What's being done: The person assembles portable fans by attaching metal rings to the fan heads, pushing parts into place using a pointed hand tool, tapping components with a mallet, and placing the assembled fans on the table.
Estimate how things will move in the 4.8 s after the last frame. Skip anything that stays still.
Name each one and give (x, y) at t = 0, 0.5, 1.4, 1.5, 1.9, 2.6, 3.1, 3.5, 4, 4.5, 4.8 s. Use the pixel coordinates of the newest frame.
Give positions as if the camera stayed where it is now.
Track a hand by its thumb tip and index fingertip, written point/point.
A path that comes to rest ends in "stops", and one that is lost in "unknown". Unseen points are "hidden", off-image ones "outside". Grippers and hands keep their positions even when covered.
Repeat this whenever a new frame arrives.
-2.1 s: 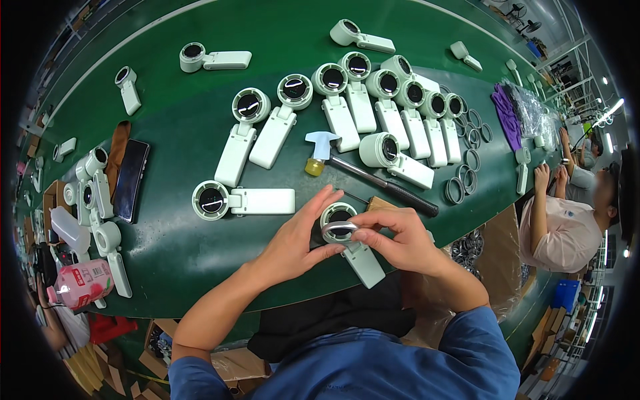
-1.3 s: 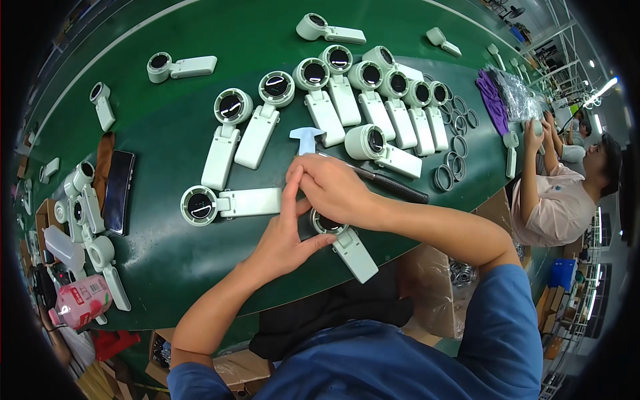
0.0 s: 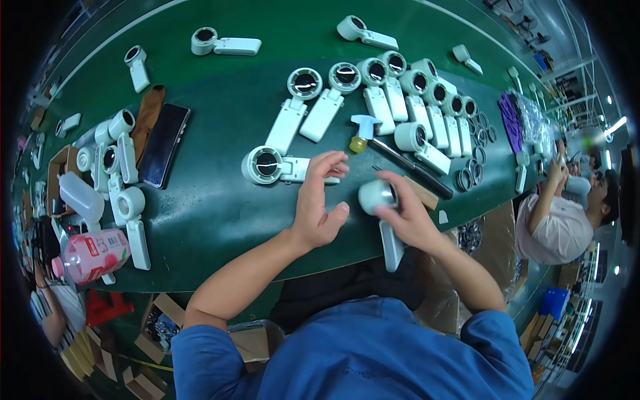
mint folding handheld fan: (385, 218) (427, 224) (324, 200) (327, 201) (340, 191) (340, 191) (337, 184) (336, 180) stops
wooden-handled awl: (423, 194) (423, 194) (423, 194) (412, 189) (389, 251) (377, 249) (356, 264) (339, 259) (372, 264) (355, 273) (347, 260)
left hand: (351, 205)/(341, 153) (353, 200)/(358, 166) (339, 254)/(306, 213) (332, 253)/(299, 218) (349, 249)/(349, 209) (346, 243)/(346, 211) (347, 239)/(345, 214) (348, 230)/(342, 212) (346, 227)/(342, 211) (346, 230)/(341, 214) (349, 229)/(340, 219)
right hand: (376, 211)/(377, 176) (427, 178)/(386, 171) (385, 203)/(397, 174) (406, 206)/(417, 182) (393, 251)/(392, 224) (357, 235)/(365, 236) (334, 237)/(353, 242) (330, 244)/(347, 245) (357, 233)/(377, 233) (336, 244)/(357, 245) (333, 237)/(353, 237)

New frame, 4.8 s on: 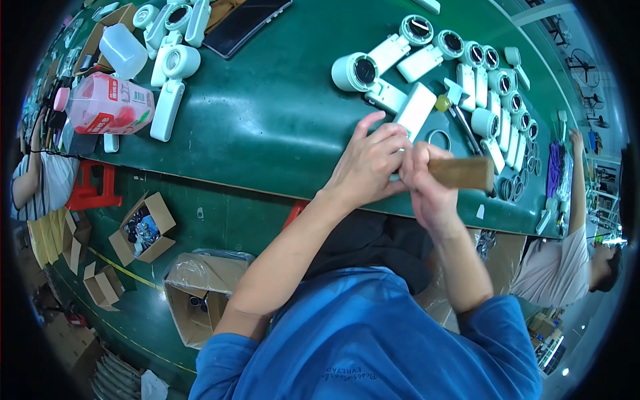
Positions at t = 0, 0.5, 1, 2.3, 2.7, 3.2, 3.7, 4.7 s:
mint folding handheld fan: (413, 118) (409, 110) (405, 112) (398, 123) (399, 123) (402, 127) (403, 126) (407, 130)
wooden-handled awl: (456, 173) (432, 188) (479, 188) (479, 192) (493, 187) (488, 191) (481, 192) (505, 214)
left hand: (406, 177)/(404, 162) (401, 166)/(406, 149) (406, 182)/(421, 147) (408, 202)/(426, 150) (409, 205)/(426, 147) (423, 196)/(424, 164) (423, 190)/(423, 166) (420, 197)/(424, 173)
right hand: (404, 169)/(421, 178) (388, 182)/(408, 187) (445, 173)/(448, 188) (443, 188)/(456, 195) (458, 204)/(469, 201) (455, 205)/(464, 206) (445, 205)/(455, 204) (448, 223)/(469, 217)

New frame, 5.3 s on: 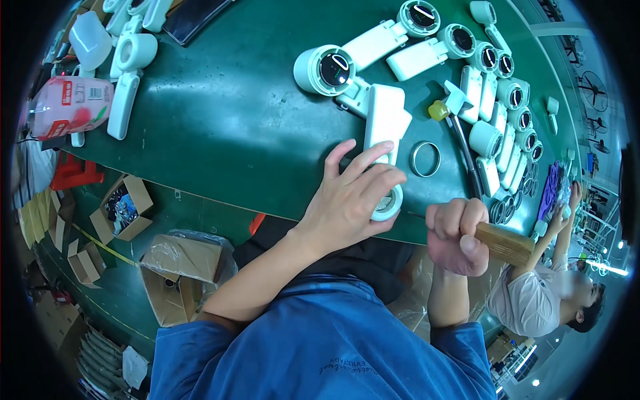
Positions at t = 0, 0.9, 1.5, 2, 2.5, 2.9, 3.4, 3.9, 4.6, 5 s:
mint folding handheld fan: (384, 135) (390, 142) (395, 260) (345, 155) (331, 180) (332, 169) (345, 150) (360, 158) stops
silver metal ring: (425, 159) (425, 159) (425, 159) (425, 159) (425, 159) (425, 159) (425, 159) (425, 159) (476, 206) (390, 182)
wooden-handled awl: (498, 242) (453, 223) (455, 178) stops
mint folding handheld fan: hidden hidden hidden hidden outside hidden outside outside (240, 52) (233, 91)
left hand: (388, 212)/(402, 180) (391, 206)/(403, 171) (382, 222)/(405, 175) outside outside outside outside outside (254, 76)/(214, 51) (375, 214)/(369, 189)
right hand: (463, 241)/(465, 235) (399, 219)/(419, 221) (451, 193)/(475, 174) (359, 199)/(382, 158) (347, 224)/(358, 182) (347, 219)/(356, 175) (344, 191)/(364, 154) (391, 196)/(413, 173) (498, 221)/(487, 218) (382, 231)/(388, 217)

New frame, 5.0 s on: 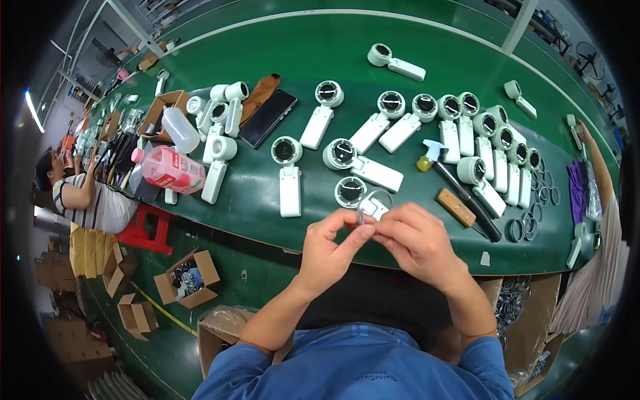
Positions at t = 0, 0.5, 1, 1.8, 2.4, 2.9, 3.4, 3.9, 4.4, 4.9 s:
mint folding handheld fan: (364, 201) (372, 211) (396, 230) (398, 244) (402, 244) (397, 241) (399, 240) (400, 240) (399, 241) (403, 251)
silver metal ring: (375, 208) (397, 210) (378, 213) (381, 227) (387, 222) (382, 220) (385, 219) (385, 220) (385, 221) (377, 222)
yellow-tipped mallet: (452, 181) (452, 181) (452, 181) (452, 181) (452, 181) (450, 179) (459, 187) (440, 235) (428, 219) (419, 242)
left hand: (371, 230)/(367, 218) (361, 210)/(349, 174) (380, 229)/(367, 175) (386, 240)/(351, 185) (387, 237)/(366, 179) (382, 239)/(369, 182) (385, 238)/(372, 181) (387, 237)/(378, 182) (386, 238)/(375, 180) (385, 238)/(368, 177)
right hand: (376, 238)/(376, 227) (408, 207)/(398, 199) (384, 212)/(381, 210) (362, 186)/(359, 184) (370, 176)/(363, 176) (476, 204)/(478, 196) (479, 222)/(480, 207) (458, 285)/(458, 258) (449, 266)/(448, 237) (445, 279)/(442, 253)

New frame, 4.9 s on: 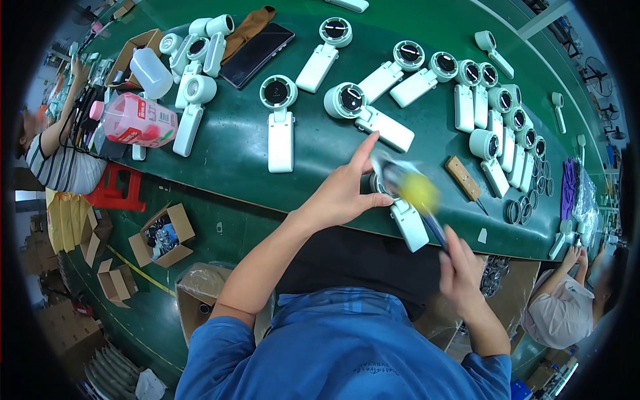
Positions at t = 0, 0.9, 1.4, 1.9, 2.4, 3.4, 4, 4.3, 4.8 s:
mint folding handheld fan: (406, 220) (415, 195) (430, 128) (417, 120) (416, 162) (413, 159) (406, 157) stops
silver metal ring: (380, 185) (398, 184) (397, 181) (397, 177) (396, 174) (405, 192) (400, 187) (398, 189) (390, 189)
yellow-tipped mallet: (425, 213) (459, 186) (510, 180) (506, 185) (465, 199) (435, 233) (487, 210) (448, 152) (425, 254)
left hand: (388, 204)/(374, 133) (395, 205)/(396, 156) (383, 115)/(415, 148) (388, 122)/(414, 143) (401, 191)/(397, 154) (398, 205)/(403, 175) (400, 206)/(398, 169) (400, 209)/(392, 165) (393, 206)/(387, 166)
right hand: (450, 257)/(453, 231) (464, 248)/(468, 220) (503, 238)/(505, 214) (498, 243)/(500, 220) (465, 259)/(471, 234) (453, 293)/(461, 264) (470, 268)/(485, 245) (459, 204)/(467, 182) (468, 264)/(463, 240)

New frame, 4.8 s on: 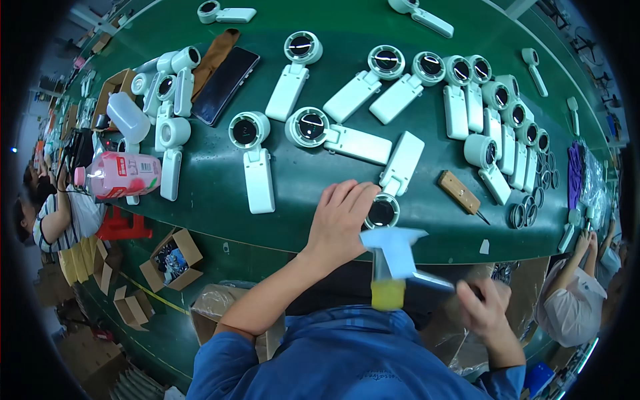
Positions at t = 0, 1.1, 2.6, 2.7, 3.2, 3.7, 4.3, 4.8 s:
mint folding handheld fan: (396, 178) (391, 193) outside stops
yellow-tipped mallet: (422, 277) (444, 203) (422, 183) stops
mint folding handheld fan: (225, 14) (225, 14) (225, 14) (197, 12) hidden (376, 182) (420, 189) (389, 224)
mint folding handheld fan: (420, 15) hidden (376, 5) (371, 3) (440, 144) (477, 166) stops
left hand: (387, 228)/(376, 189) (394, 228)/(380, 189) outside (209, 20)/(193, 14) outside outside/(611, 270) (475, 261)/(477, 136) (370, 198)/(372, 160)
right hand: (468, 283)/(461, 263) (478, 252)/(468, 228) (393, 26)/(396, 10) (384, 22)/(391, 12) (434, 182)/(456, 147) (376, 281)/(436, 233) (439, 307)/(432, 232) (423, 253)/(408, 228)

